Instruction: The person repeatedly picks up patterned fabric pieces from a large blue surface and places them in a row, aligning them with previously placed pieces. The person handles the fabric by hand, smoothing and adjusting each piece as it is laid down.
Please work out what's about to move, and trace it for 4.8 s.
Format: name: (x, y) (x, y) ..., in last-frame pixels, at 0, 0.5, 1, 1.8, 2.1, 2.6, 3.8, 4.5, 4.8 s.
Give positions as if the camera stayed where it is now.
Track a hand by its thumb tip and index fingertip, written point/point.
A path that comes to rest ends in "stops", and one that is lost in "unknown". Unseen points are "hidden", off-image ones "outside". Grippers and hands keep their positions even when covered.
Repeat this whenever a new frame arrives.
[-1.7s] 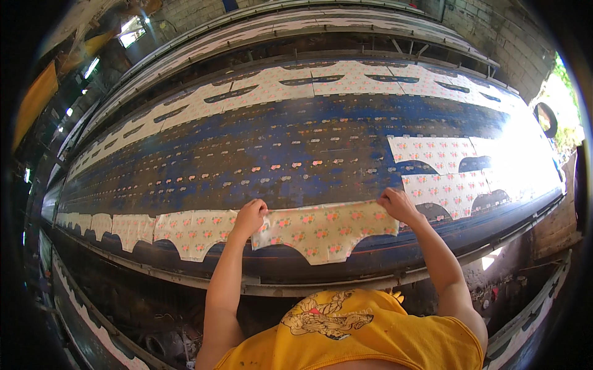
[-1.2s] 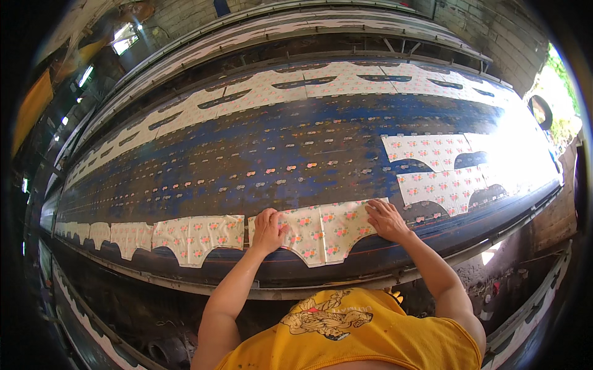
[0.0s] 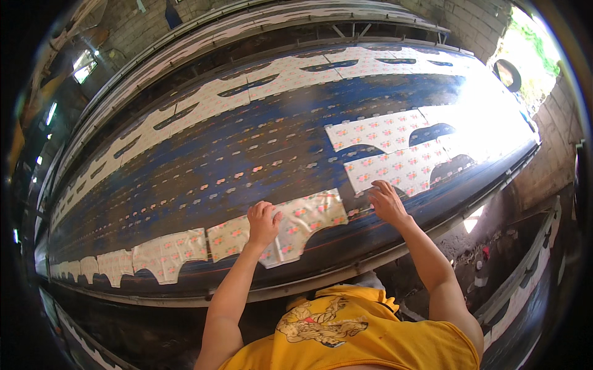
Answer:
floral fabric piece: (403, 169) (403, 169) (403, 170) (405, 169) (411, 166) (422, 154) (420, 151) (420, 148) (427, 152)
left hand: (280, 214)/(274, 208) (354, 184)/(352, 179) (354, 169)/(352, 166) (359, 168)/(357, 169) (365, 167)/(364, 169) (367, 154)/(364, 158) (381, 147)/(376, 152) (381, 154)/(377, 159) (370, 158)/(367, 162)
right hand: (373, 199)/(372, 193) (418, 166)/(417, 161) (420, 152)/(418, 147) (421, 149)/(421, 148) (425, 147)/(424, 147) (433, 140)/(431, 141) (432, 146)/(431, 141) (444, 138)/(440, 135) (448, 134)/(446, 133)

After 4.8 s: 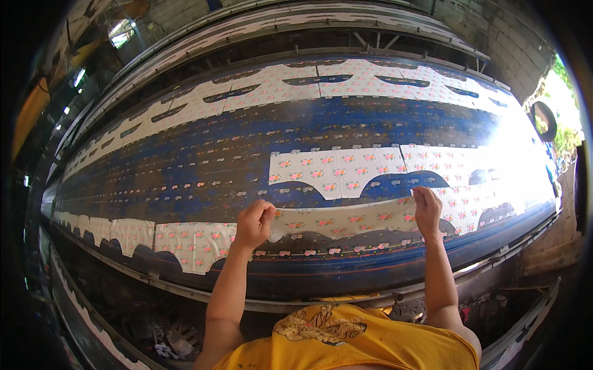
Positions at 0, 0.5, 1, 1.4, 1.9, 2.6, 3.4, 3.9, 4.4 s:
floral fabric piece: (341, 220) (337, 183) (337, 168) (337, 168) (338, 169) (340, 191) (328, 256) (330, 251) (330, 246)
left hand: (274, 207)/(272, 210) (286, 169)/(281, 170) (291, 158)/(285, 158) (287, 160)/(287, 157) (290, 160)/(288, 159) (267, 190)/(270, 186) (268, 234)/(271, 231) (275, 233)/(278, 227) unknown
right hand: (418, 192)/(415, 189) (393, 158)/(396, 161) (384, 147)/(389, 149) (380, 151)/(383, 149) (379, 154)/(380, 151) (406, 184)/(404, 173) (384, 219)/(385, 217) (387, 216)/(388, 212) (380, 233)/(387, 213)

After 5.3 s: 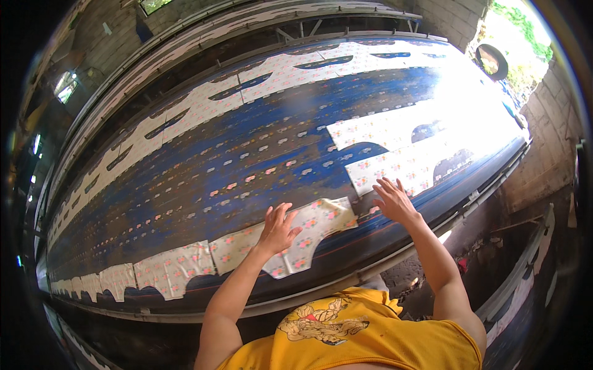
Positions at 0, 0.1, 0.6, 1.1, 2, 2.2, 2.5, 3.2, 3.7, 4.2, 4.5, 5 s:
floral fabric piece: (406, 169) (406, 169) (406, 169) (406, 170) (416, 142) (398, 134) (387, 129) (386, 130) (386, 130) (415, 126) (452, 154) (415, 191)
left hand: (301, 230)/(296, 212) (319, 221)/(314, 203) (355, 174)/(354, 168) (352, 169)/(351, 169) (357, 142)/(353, 145) (344, 135)/(341, 136) (336, 130)/(332, 130) (333, 130)/(331, 131) (337, 131)/(334, 129) (355, 136)/(358, 128) (370, 174)/(380, 167) (349, 197)/(348, 196)
right hand: (376, 202)/(376, 186) (386, 189)/(385, 176) (426, 152)/(421, 144) (420, 147)/(421, 145) (428, 122)/(429, 121) (413, 115)/(413, 115) (401, 113)/(403, 112) (400, 113)/(402, 111) (402, 114)/(402, 111) (432, 122)/(430, 118) (464, 139)/(464, 138) (427, 160)/(426, 159)

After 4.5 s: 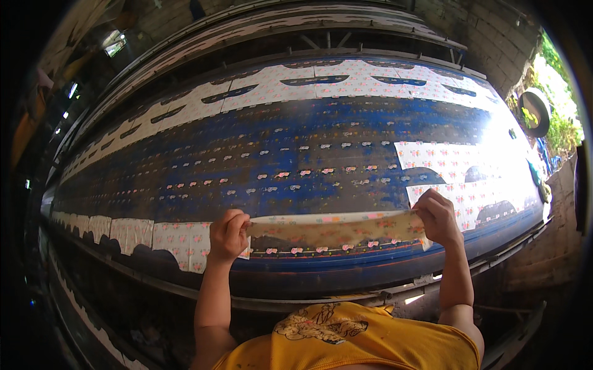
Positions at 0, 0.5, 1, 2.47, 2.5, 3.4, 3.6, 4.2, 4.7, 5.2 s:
floral fabric piece: (334, 231) (325, 248) (326, 243) (338, 240) stops
floral fabric piece: (465, 201) (465, 201) (465, 201) (465, 201) (465, 201) (460, 205) (461, 204) (476, 206) (480, 178) (450, 162)
left hand: (246, 216)/(247, 214) (266, 227)/(265, 226) (271, 219)/(267, 218) (344, 232)/(338, 214) (350, 231)/(345, 213) (407, 191)/(408, 189) (410, 190)/(408, 189) (424, 195)/(429, 193) (422, 163)/(419, 163) (399, 150)/(396, 149)
right hand: (418, 208)/(417, 208) (376, 216)/(378, 215) (379, 215)/(382, 209) (407, 227)/(410, 208) (415, 223)/(417, 206) (473, 187)/(473, 184) (473, 186)/(473, 183) (477, 189)/(479, 187) (483, 161)/(484, 160) (459, 149)/(460, 148)

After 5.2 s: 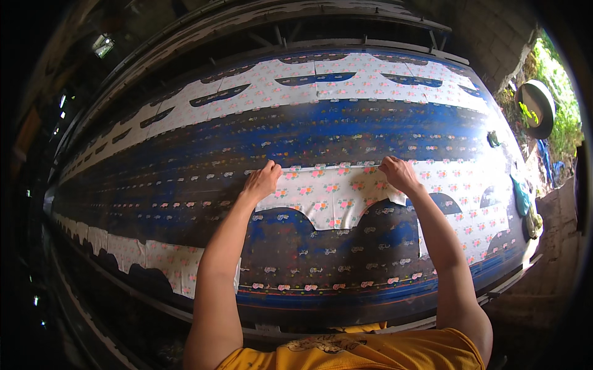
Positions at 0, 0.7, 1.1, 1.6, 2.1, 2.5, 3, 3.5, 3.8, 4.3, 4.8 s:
floral fabric piece: (332, 195) (333, 194) (334, 195) (323, 316) (321, 289) (325, 291) (343, 289) stops
floral fabric piece: (471, 231) (471, 231) (471, 231) (471, 231) (471, 231) (471, 231) (471, 231) (471, 231) (470, 234) (474, 235) (509, 237)
left hand: (279, 174)/(275, 173) (276, 171)/(276, 169) (274, 177)/(272, 175) (233, 266)/(229, 268) (261, 249)/(257, 248) (279, 259)/(278, 254) (368, 250)/(369, 247) (418, 219)/(418, 213) (414, 215)/(416, 214) (421, 218)/(421, 218) (452, 221)/(452, 222)
right hand: (380, 167)/(385, 165) (382, 167)/(385, 164) (386, 175)/(386, 172) (416, 259)/(419, 259) (384, 242)/(391, 239) (412, 256)/(418, 254) (458, 237)/(461, 237) (488, 210)/(488, 205) (486, 206)/(486, 204) (487, 205)/(488, 204) (514, 206)/(517, 205)

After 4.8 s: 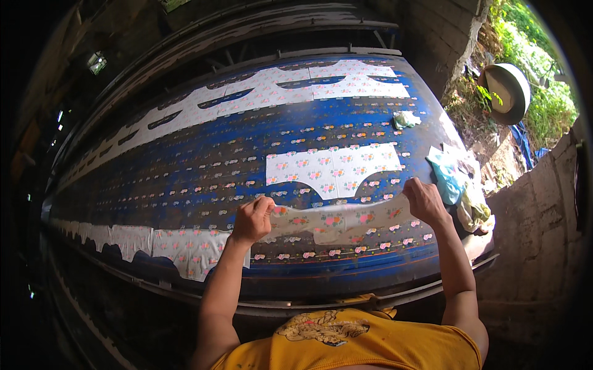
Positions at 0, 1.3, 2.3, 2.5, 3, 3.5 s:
floral fabric piece: (341, 222) (331, 172) (329, 253) (328, 269) (328, 252) (328, 252)
left hand: (271, 203)/(270, 204) (281, 160)/(280, 158) (242, 234)/(239, 234) (254, 240)/(252, 240) (271, 225)/(267, 222) (294, 245)/(285, 221)
right hand: (403, 190)/(408, 188) (374, 150)/(375, 149) (412, 218)/(415, 216) (394, 226)/(398, 224) (384, 207)/(391, 203) (374, 236)/(379, 210)

